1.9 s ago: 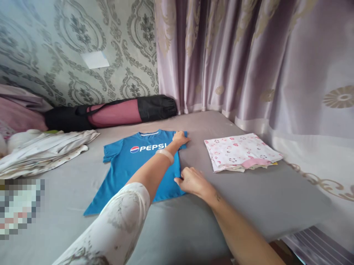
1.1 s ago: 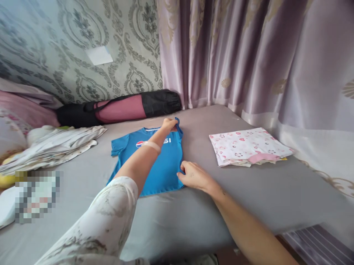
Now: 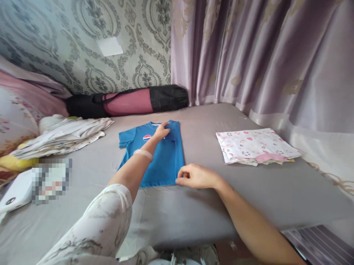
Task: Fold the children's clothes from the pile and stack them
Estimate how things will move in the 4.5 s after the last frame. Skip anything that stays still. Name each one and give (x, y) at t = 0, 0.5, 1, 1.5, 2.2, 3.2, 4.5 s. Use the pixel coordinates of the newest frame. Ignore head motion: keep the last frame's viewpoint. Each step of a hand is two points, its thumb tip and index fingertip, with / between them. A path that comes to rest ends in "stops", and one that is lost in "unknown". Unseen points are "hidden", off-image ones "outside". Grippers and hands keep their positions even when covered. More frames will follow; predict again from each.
right hand: (177, 180)/(180, 181) (171, 152)/(175, 141) (169, 151)/(173, 143) (171, 130)/(175, 126) (165, 128)/(170, 123) (169, 139)/(173, 132) (161, 131)/(165, 128)

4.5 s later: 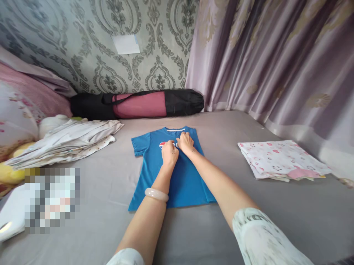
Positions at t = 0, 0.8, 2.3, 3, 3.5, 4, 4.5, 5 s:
left hand: (172, 145)/(174, 142) (174, 145)/(175, 143) (174, 146)/(176, 145) (172, 147)/(176, 144) (176, 148)/(176, 146) (176, 148)/(176, 146) (176, 153)/(177, 148) (139, 166)/(137, 169)
right hand: (178, 138)/(181, 135) (189, 140)/(187, 141) (182, 133)/(187, 128) (184, 133)/(187, 128) (187, 140)/(190, 134) (189, 156)/(191, 146) (191, 174)/(191, 161) (174, 153)/(170, 152)

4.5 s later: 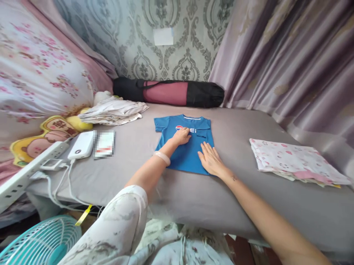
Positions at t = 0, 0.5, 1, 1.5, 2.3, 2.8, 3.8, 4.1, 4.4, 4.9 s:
left hand: (189, 136)/(191, 133) (159, 139)/(157, 141) (161, 145)/(159, 147) (161, 147)/(157, 149) (170, 153)/(171, 151) (176, 157)/(175, 159) (185, 174)/(180, 156) (182, 170)/(180, 156) (173, 162)/(176, 155) (170, 160)/(174, 155)
right hand: (199, 153)/(201, 144) (188, 134)/(185, 134) (158, 123)/(158, 124) (156, 124)/(157, 122) (182, 117)/(183, 116) (182, 125)/(183, 124) (173, 121)/(176, 117) (174, 119)/(176, 116) stops

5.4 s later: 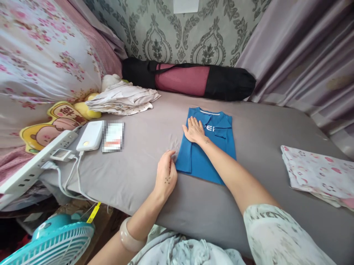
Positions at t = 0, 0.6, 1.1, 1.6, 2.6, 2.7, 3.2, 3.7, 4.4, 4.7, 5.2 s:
left hand: (171, 160)/(176, 152) (169, 160)/(173, 152) (170, 162)/(175, 152) (170, 160)/(174, 152) (188, 117)/(195, 114) (187, 117)/(194, 114) (188, 114)/(194, 111) (184, 112)/(188, 107) (201, 124)/(200, 119) (203, 128)/(200, 120) (201, 142)/(199, 132)
right hand: (184, 125)/(190, 119) (179, 135)/(186, 125) (175, 147)/(182, 136) (174, 158)/(177, 146) (205, 116)/(204, 114) (202, 117)/(199, 114) (196, 122)/(191, 121) (188, 119)/(193, 112) (216, 124)/(220, 118) (214, 126)/(218, 121) (216, 143)/(218, 133)

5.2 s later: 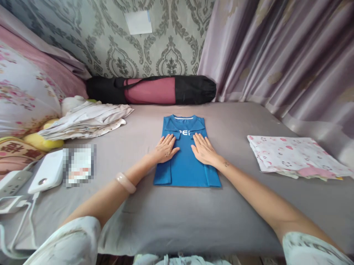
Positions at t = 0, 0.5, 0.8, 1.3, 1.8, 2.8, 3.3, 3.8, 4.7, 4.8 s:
left hand: (178, 148)/(176, 138) (176, 153)/(171, 142) (179, 178)/(176, 160) (182, 190)/(181, 173) (179, 177)/(178, 176) (163, 160)/(162, 162) (159, 156)/(159, 152) (185, 171)/(184, 154) (175, 165)/(173, 151) (175, 165)/(173, 151)
right hand: (193, 145)/(193, 135) (195, 152)/(195, 140) (194, 173)/(191, 157) (190, 187)/(186, 170) (190, 179)/(187, 173) (210, 160)/(210, 163) (213, 158)/(214, 161) (189, 171)/(185, 154) (194, 167)/(194, 152) (194, 167)/(195, 153)

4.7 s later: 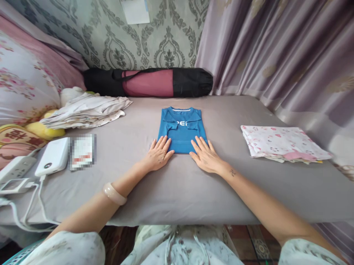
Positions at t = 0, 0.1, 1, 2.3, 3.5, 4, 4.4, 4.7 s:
blue Pepsi T-shirt: (183, 130) (183, 130) (183, 130) (183, 130) (184, 130) (183, 128) (183, 129) (184, 142)
left hand: (173, 151)/(171, 139) (173, 152)/(171, 140) (181, 159)/(180, 146) (173, 151)/(173, 140) (174, 147)/(174, 148) (165, 148)/(173, 145) (155, 148)/(169, 140) (153, 161)/(167, 154)
right hand: (191, 153)/(191, 140) (190, 153)/(191, 141) (184, 159)/(182, 146) (190, 151)/(190, 140) (183, 151)/(181, 146) (207, 146)/(195, 139) (212, 147)/(197, 139) (219, 160)/(201, 153)

